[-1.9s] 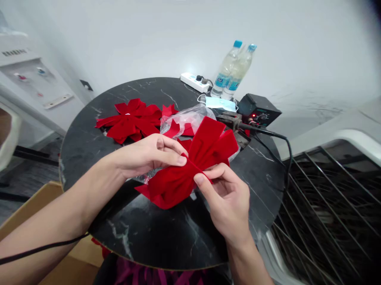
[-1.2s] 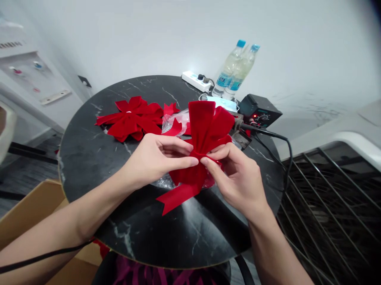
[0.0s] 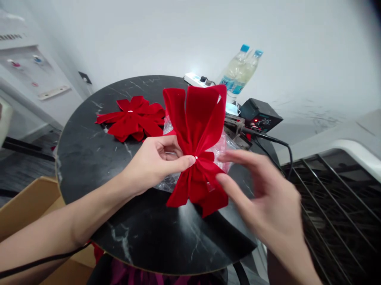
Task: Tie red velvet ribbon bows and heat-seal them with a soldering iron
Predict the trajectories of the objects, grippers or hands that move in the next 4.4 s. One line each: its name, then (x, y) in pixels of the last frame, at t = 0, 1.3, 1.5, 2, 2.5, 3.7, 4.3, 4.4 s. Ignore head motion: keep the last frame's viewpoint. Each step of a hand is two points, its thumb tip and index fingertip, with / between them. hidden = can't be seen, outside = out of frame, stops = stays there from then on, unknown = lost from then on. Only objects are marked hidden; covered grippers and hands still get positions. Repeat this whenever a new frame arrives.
red velvet bow: (196, 157) (192, 180) (191, 183) (192, 185) (197, 170) (198, 166) (196, 163) (195, 161)
left hand: (194, 164)/(190, 156) (205, 185)/(193, 160) (197, 189)/(195, 159) (199, 189)/(198, 162) (200, 172)/(193, 148) (199, 172)/(193, 164) (199, 163)/(197, 160) (198, 162)/(196, 161)
right hand: (225, 181)/(227, 160) (203, 185)/(199, 187) (200, 184)/(198, 188) (197, 185)/(191, 187) (211, 182)/(209, 181) (202, 166)/(205, 175) (251, 136)/(253, 141) (246, 133)/(251, 134)

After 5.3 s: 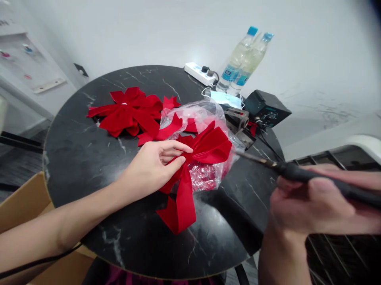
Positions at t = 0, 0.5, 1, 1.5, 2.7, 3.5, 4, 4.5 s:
red velvet bow: (187, 158) (187, 160) (186, 161) (185, 161) (182, 159) (186, 158) (188, 157) (179, 153)
black soldering iron: (295, 172) (235, 181) (228, 180) (229, 185) hidden (258, 124) (254, 125) (254, 125)
left hand: (190, 159)/(194, 153) (188, 161)/(194, 155) (186, 164)/(193, 156) (185, 164)/(193, 156) (185, 160)/(192, 153) (188, 158)/(193, 151) (191, 161)/(198, 152) (182, 161)/(184, 150)
right hand: (245, 161)/(249, 157) (231, 184)/(239, 177) (219, 181)/(230, 178) (229, 190)/(236, 184) unknown

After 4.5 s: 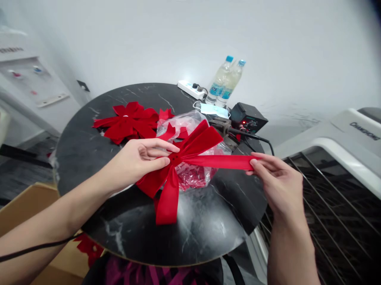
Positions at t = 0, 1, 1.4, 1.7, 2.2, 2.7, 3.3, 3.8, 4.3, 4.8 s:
red velvet bow: (174, 159) (88, 179) (128, 173) (10, 189) (31, 255) (84, 250) stops
red velvet bow: (126, 120) (126, 120) (126, 120) (126, 120) (128, 123) (107, 69) (113, 170) (163, 153) (166, 161) (154, 171)
left hand: (173, 160)/(175, 152) outside outside/(20, 182) outside outside/(17, 250) unknown
right hand: (250, 160)/(252, 153) (54, 208)/(53, 188) (42, 214)/(41, 217) (122, 141)/(124, 138) (116, 122)/(130, 115) (99, 73)/(113, 54) (187, 167)/(183, 157) (180, 148)/(180, 149) (200, 138)/(198, 136) (200, 148)/(196, 141)

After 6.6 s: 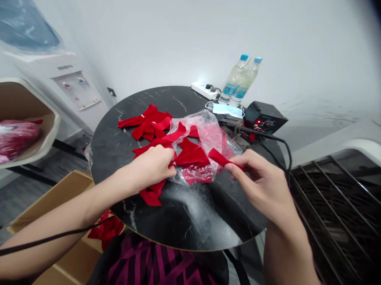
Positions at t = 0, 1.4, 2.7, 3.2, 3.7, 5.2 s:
red velvet bow: (170, 162) (173, 168) (190, 175) (195, 168) (194, 168) (201, 168)
short red velvet ribbon strip: (223, 160) (194, 169) (217, 176) (196, 167) (194, 167) (203, 169)
left hand: (171, 166)/(170, 166) (179, 168)/(175, 167) (195, 194)/(201, 188) (196, 168)/(197, 166) (195, 169)/(188, 165) (202, 163)/(195, 154)
right hand: (228, 167)/(228, 170) (195, 173)/(194, 174) (230, 178)/(229, 181) (201, 176)/(200, 177) (196, 171)/(197, 173) (206, 172)/(210, 178)

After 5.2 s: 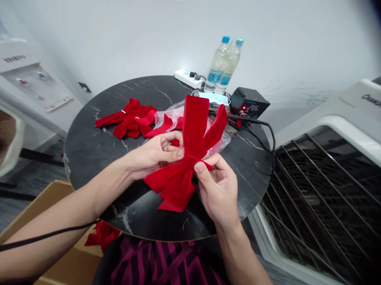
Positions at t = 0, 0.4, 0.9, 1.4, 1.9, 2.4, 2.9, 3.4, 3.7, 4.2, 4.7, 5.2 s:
red velvet bow: (190, 160) (193, 158) (200, 155) (182, 169) (167, 152) (174, 163) (171, 162) (172, 170) (176, 167) (173, 171) (173, 168) (171, 161)
left hand: (190, 155)/(183, 147) (189, 164)/(189, 155) (186, 156)/(181, 145) (184, 172)/(182, 171) (168, 153)/(161, 148) (175, 170)/(167, 163) (174, 164)/(168, 161) (177, 170)/(170, 169) (178, 172)/(175, 170) (176, 178)/(176, 155) (178, 175)/(178, 167) (170, 166)/(170, 156)

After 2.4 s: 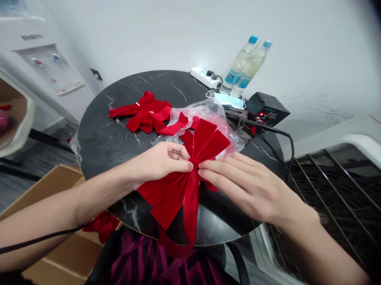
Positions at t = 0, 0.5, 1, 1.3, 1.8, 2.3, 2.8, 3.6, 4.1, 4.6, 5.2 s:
red velvet bow: (195, 165) (193, 165) (191, 173) (195, 169) (192, 174) (192, 170) (190, 163) (189, 139) (192, 157) (185, 159) (199, 150)
left hand: (195, 173)/(186, 164) (196, 167)/(189, 163) (196, 173)/(188, 171) (197, 175)/(194, 173) (196, 181)/(197, 158) (196, 178)/(196, 170) (190, 168)/(188, 157) (190, 141)/(177, 130) (192, 160)/(191, 155) (186, 160)/(186, 159) (200, 151)/(200, 148)
right hand: (215, 181)/(201, 174) (214, 188)/(201, 182) (208, 199)/(192, 192) (207, 185)/(198, 179) (198, 174)/(197, 172) (201, 169)/(194, 166) (204, 172)/(199, 168) (185, 216)/(187, 219) (207, 170)/(202, 158) (251, 151)/(251, 152) (246, 120)/(248, 120)

